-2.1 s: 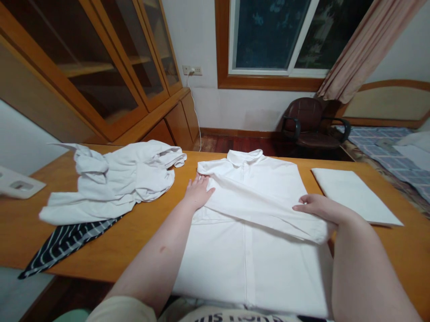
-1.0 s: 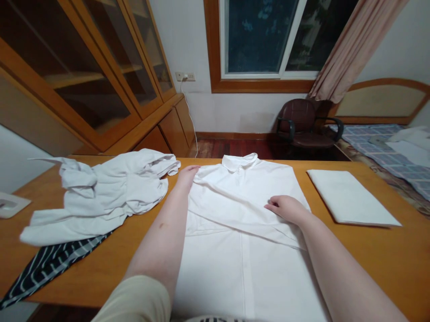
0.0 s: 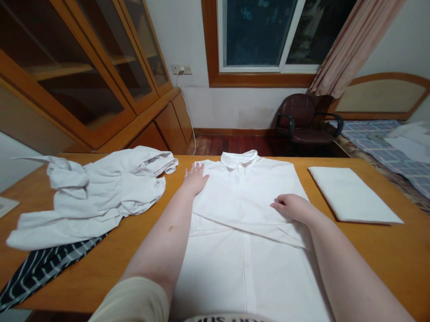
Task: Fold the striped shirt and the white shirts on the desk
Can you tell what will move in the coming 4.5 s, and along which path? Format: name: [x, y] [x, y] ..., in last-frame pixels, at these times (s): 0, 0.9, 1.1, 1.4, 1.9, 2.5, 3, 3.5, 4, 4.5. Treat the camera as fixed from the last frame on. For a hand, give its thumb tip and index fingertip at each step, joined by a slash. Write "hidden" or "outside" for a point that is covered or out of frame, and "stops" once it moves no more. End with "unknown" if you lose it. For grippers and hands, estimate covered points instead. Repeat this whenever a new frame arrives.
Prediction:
left hand: [208, 175]/[204, 166] [194, 168]/[190, 162] [198, 168]/[198, 161] [215, 189]/[214, 176] [212, 188]/[211, 174] unknown
right hand: [271, 204]/[279, 210] [273, 201]/[280, 208] [272, 201]/[279, 207] [272, 201]/[279, 208] [271, 201]/[278, 207] [279, 211]/[287, 213] [276, 199]/[279, 194] [239, 222]/[241, 201] [282, 238]/[273, 224] [285, 239]/[275, 231]

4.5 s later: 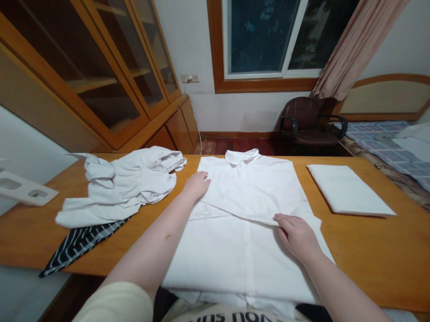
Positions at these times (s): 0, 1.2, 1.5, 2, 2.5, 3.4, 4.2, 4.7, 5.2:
left hand: [209, 180]/[208, 174] [197, 163]/[197, 160] [202, 166]/[207, 166] [200, 161]/[199, 159] [222, 179]/[218, 169] [201, 161]/[201, 162] [217, 175]/[216, 167] [210, 171]/[200, 163] [212, 183]/[208, 172]
right hand: [282, 226]/[273, 220] [280, 226]/[269, 218] [280, 226]/[270, 218] [280, 226]/[270, 218] [271, 227]/[269, 209] [276, 226]/[271, 211] [275, 221]/[276, 205] [279, 218]/[283, 203] [280, 218]/[284, 203]

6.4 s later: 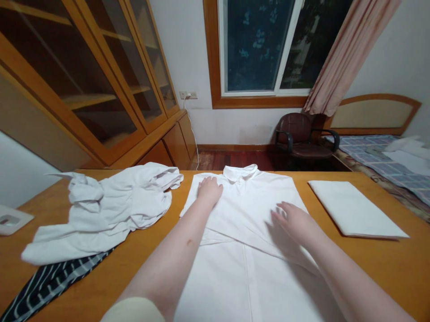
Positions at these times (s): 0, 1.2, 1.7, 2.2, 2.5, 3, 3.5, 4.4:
left hand: [221, 187]/[217, 182] [246, 199]/[246, 184] [243, 186]/[244, 179] [242, 194]/[246, 195] [242, 192]/[245, 193] [229, 180]/[226, 168] [224, 179]/[226, 177] [221, 182]/[223, 174]
right hand: [274, 213]/[277, 207] [254, 183]/[255, 177] [256, 180]/[258, 182] [257, 177]/[260, 183] [258, 174]/[261, 179] [252, 177]/[252, 180] [255, 181]/[262, 187] [257, 176]/[257, 180]

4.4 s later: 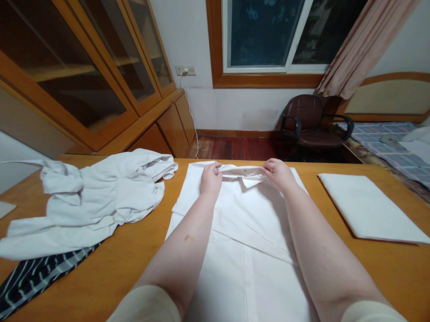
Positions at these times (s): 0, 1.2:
left hand: [218, 173]/[221, 164] [244, 181]/[244, 179]
right hand: [260, 168]/[259, 172] [253, 175]/[257, 176]

